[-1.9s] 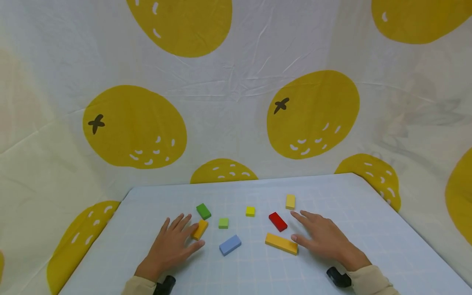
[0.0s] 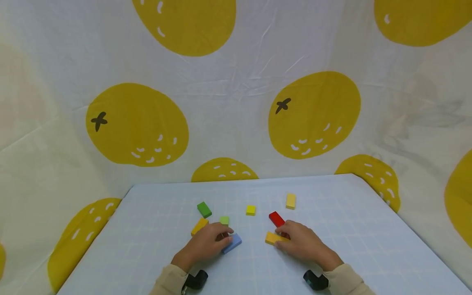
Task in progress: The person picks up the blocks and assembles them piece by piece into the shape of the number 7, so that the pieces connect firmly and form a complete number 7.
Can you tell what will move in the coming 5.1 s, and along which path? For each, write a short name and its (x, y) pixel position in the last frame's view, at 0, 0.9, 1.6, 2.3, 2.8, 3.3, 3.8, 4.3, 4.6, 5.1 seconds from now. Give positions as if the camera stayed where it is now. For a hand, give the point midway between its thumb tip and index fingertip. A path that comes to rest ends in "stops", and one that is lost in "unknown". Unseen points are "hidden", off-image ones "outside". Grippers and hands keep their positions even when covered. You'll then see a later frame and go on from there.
long yellow block: (279, 241) (279, 242) (277, 247) (274, 246) (267, 248) (263, 251) (259, 255) (256, 254) stops
right hand: (275, 244) (273, 241) (270, 237) (268, 234) (264, 237) (261, 240) (258, 243) stops

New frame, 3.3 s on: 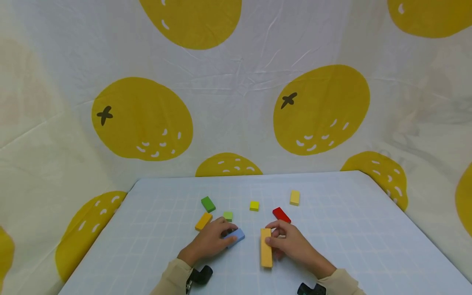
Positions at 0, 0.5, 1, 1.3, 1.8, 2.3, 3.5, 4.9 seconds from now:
long yellow block: (266, 247) (262, 251) (259, 250) (257, 252) (257, 253) (257, 253) (258, 257) (258, 259)
right hand: (264, 236) (262, 239) (261, 239) (259, 240) (258, 241) (258, 243) (258, 248) (259, 249)

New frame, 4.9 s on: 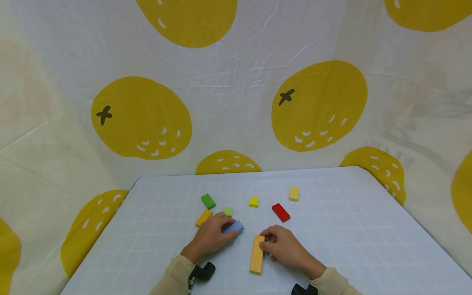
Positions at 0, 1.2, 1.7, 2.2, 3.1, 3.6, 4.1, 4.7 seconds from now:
blue block: (233, 229) (234, 225) (234, 225) (233, 227) (236, 228) (241, 227) (247, 224) (252, 220)
left hand: (236, 230) (236, 221) (236, 220) (236, 221) (240, 222) (245, 222) (252, 219) (256, 216)
right hand: (258, 245) (258, 245) (258, 245) (258, 244) (271, 227) (280, 220) (286, 216) (289, 215)

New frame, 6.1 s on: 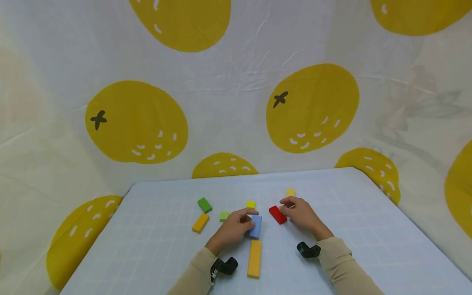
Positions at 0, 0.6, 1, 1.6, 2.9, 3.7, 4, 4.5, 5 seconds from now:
left hand: (257, 221) (258, 224) (259, 225) (259, 227) (259, 229) (259, 230) (258, 231) (257, 230) (251, 224)
right hand: (280, 208) (277, 213) (276, 213) (276, 214) (276, 215) (277, 217) (278, 217) (279, 215) (279, 208)

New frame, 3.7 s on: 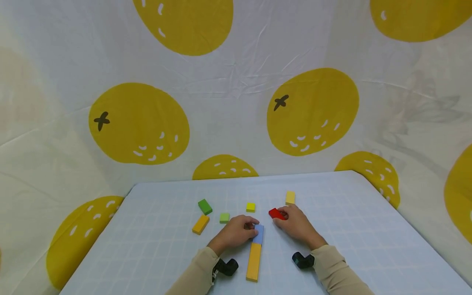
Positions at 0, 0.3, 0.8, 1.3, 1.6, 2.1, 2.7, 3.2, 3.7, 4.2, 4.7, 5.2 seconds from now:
red block: (277, 215) (277, 215) (278, 213) (277, 209) (277, 210) (276, 210) (275, 211) (273, 211) (272, 213) (268, 212) (265, 210) (263, 211)
left hand: (258, 232) (258, 232) (257, 232) (251, 225) (240, 220) (210, 215) (198, 216) (197, 220) (199, 222) stops
right hand: (277, 218) (277, 219) (279, 216) (278, 209) (277, 206) (275, 207) (274, 209) (273, 209) (271, 211) (265, 209) stops

